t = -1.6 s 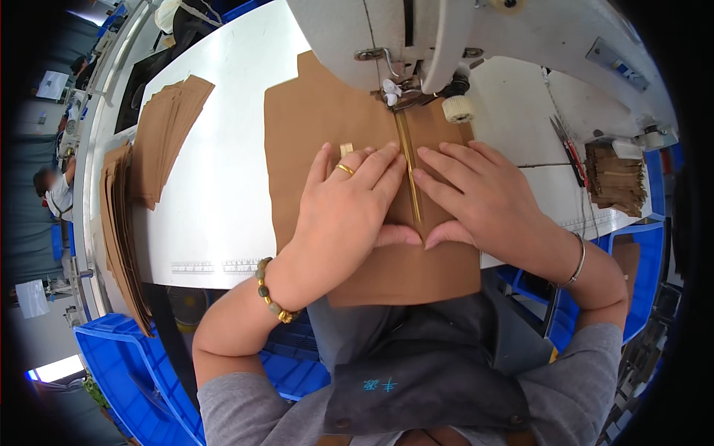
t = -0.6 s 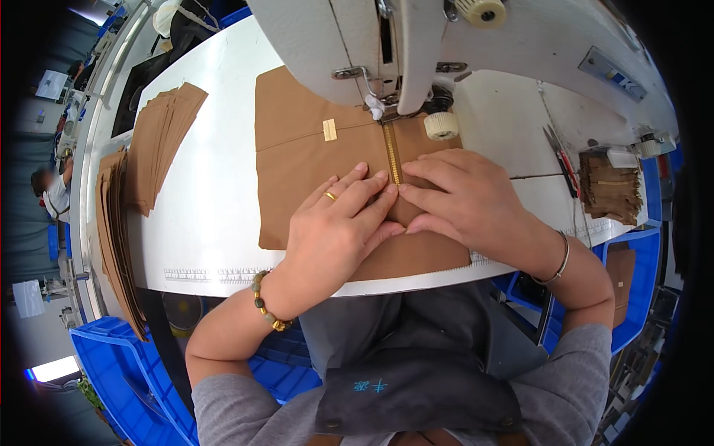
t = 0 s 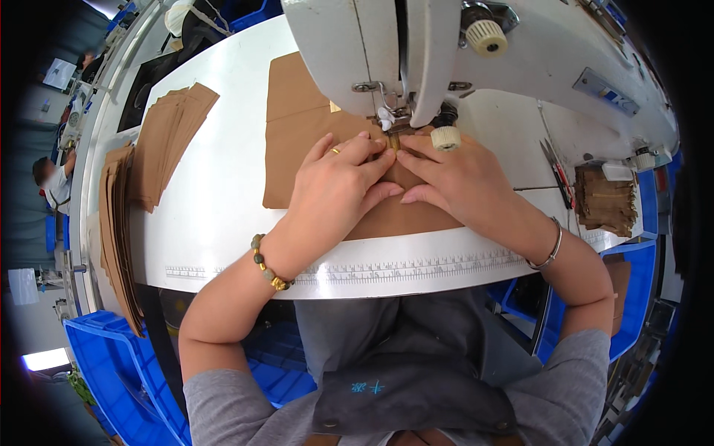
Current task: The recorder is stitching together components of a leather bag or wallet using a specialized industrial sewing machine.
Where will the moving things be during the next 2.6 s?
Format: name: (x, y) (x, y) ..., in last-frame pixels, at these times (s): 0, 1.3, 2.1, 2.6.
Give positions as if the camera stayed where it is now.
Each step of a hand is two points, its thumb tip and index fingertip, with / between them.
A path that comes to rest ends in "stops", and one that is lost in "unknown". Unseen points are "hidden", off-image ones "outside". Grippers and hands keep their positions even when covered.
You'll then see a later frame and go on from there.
left hand: (392, 192)/(388, 154) (398, 208)/(387, 152) (398, 197)/(384, 143) (399, 195)/(383, 143)
right hand: (409, 201)/(407, 159) (421, 177)/(407, 142) (409, 188)/(405, 148) (409, 186)/(407, 148)

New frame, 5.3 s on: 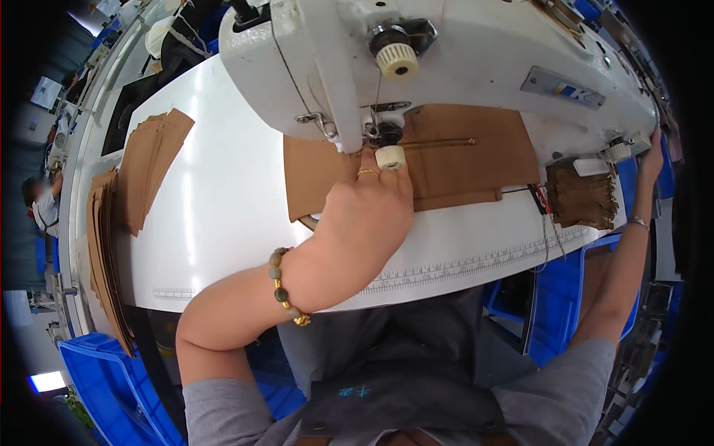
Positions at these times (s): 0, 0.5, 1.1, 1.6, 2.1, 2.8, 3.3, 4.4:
brown leather panel with brass zipper: (422, 158) (423, 158) (450, 158) (456, 179) (391, 158) (393, 157) (393, 157) (388, 153)
left hand: (372, 200)/(391, 164) (371, 200)/(384, 171) (408, 188)/(411, 187) (383, 215)/(414, 182) (333, 198)/(352, 171) (328, 201)/(350, 175) (328, 201)/(347, 164) (347, 188)/(355, 158)
right hand: (652, 126)/(648, 122) (657, 113)/(662, 122) (616, 202)/(612, 186) (451, 185)/(446, 164) (533, 224)/(542, 192) (415, 195)/(397, 170) (422, 209)/(407, 164) (657, 130)/(655, 128)

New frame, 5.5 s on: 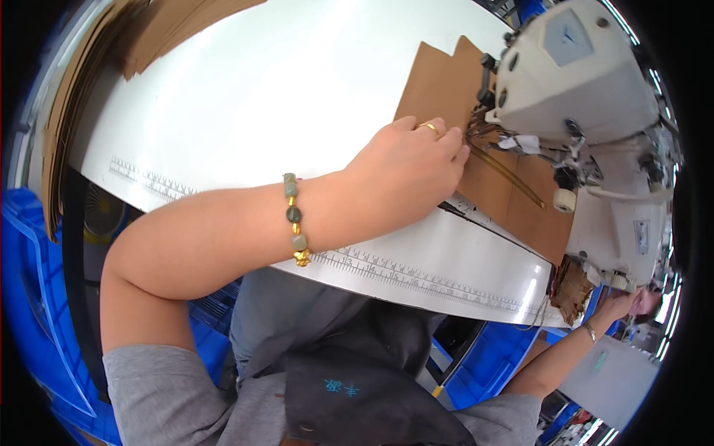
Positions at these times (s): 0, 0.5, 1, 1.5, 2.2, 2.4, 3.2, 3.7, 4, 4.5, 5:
brown leather panel with brass zipper: (496, 162) (493, 172) (495, 171) (498, 173) (496, 174) (498, 173) (464, 238) (448, 240) (449, 243) (449, 243) (454, 235)
left hand: (432, 172)/(455, 151) (435, 180)/(448, 152) (429, 178)/(442, 152) (434, 172)/(445, 149) (435, 166)/(442, 144) (436, 165)/(442, 143) (413, 171)/(437, 139) (414, 181)/(438, 149) (418, 193)/(444, 150) (415, 215)/(443, 155) (419, 216)/(450, 153)
right hand: (636, 288)/(635, 282) (471, 192)/(484, 182) (452, 184)/(467, 177) (450, 182)/(464, 162) (452, 180)/(465, 162) (450, 181)/(463, 163) (434, 218)/(456, 175) (426, 220)/(457, 163) (425, 218)/(458, 164) (431, 228)/(465, 153) (431, 227)/(467, 166)

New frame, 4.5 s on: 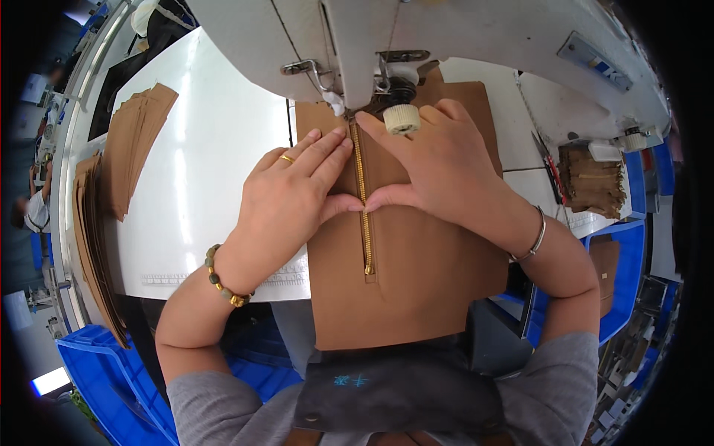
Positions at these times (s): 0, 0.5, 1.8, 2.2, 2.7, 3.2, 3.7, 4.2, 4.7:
brown leather panel with brass zipper: (402, 214) (398, 205) (396, 200) (399, 198) (410, 194) (419, 190) (423, 186) (415, 193) (402, 204)
left hand: (352, 207)/(344, 144) (356, 206)/(346, 139) (345, 280)/(353, 266) (349, 275)/(355, 264) (368, 284)/(367, 264) (372, 284)/(368, 269) (375, 289)/(368, 270) (363, 299)/(367, 270) (337, 312)/(350, 287)
right hand: (380, 209)/(369, 125) (375, 209)/(371, 136) (414, 313)/(381, 275) unknown

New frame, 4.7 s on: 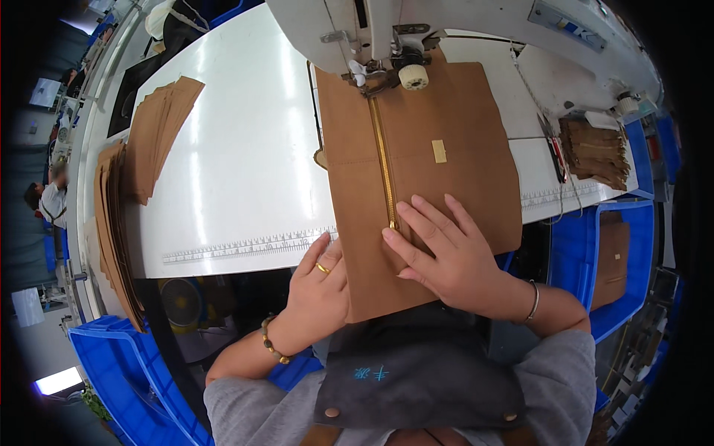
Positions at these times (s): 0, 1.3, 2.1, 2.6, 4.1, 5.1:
brown leather panel with brass zipper: (418, 173) (419, 170) (411, 138) (410, 126) (398, 95) (395, 95)
left hand: (360, 280)/(373, 254) (390, 243)/(379, 167) (381, 189)/(369, 117) (380, 180)/(362, 119) (380, 157)/(366, 113) (379, 173)/(369, 122)
right hand: (405, 276)/(391, 232) (413, 237)/(400, 169) (397, 180)/(386, 121) (399, 173)/(392, 128) (398, 146)/(387, 114) (395, 157)/(384, 119)

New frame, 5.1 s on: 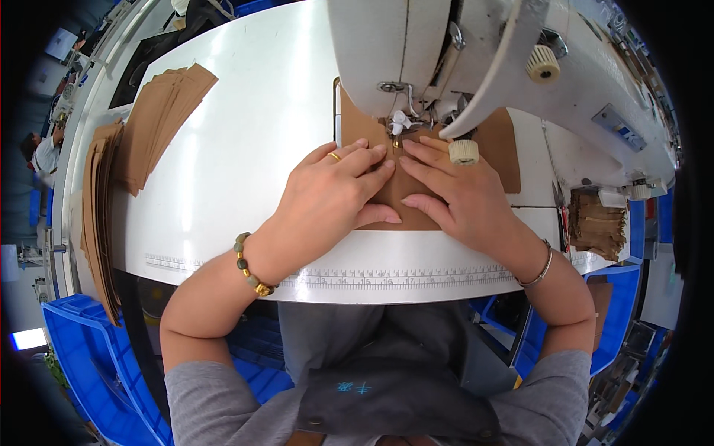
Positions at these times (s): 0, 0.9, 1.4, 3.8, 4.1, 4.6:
left hand: (388, 218)/(388, 163) (392, 203)/(388, 149) (392, 204)/(387, 149) (398, 194)/(388, 146) (397, 197)/(387, 145) (407, 240)/(411, 210)
right hand: (407, 203)/(405, 162) (408, 194)/(405, 149) (405, 194)/(408, 157) (671, 174)/(666, 165) (649, 183)/(654, 178) (505, 158)/(497, 145)

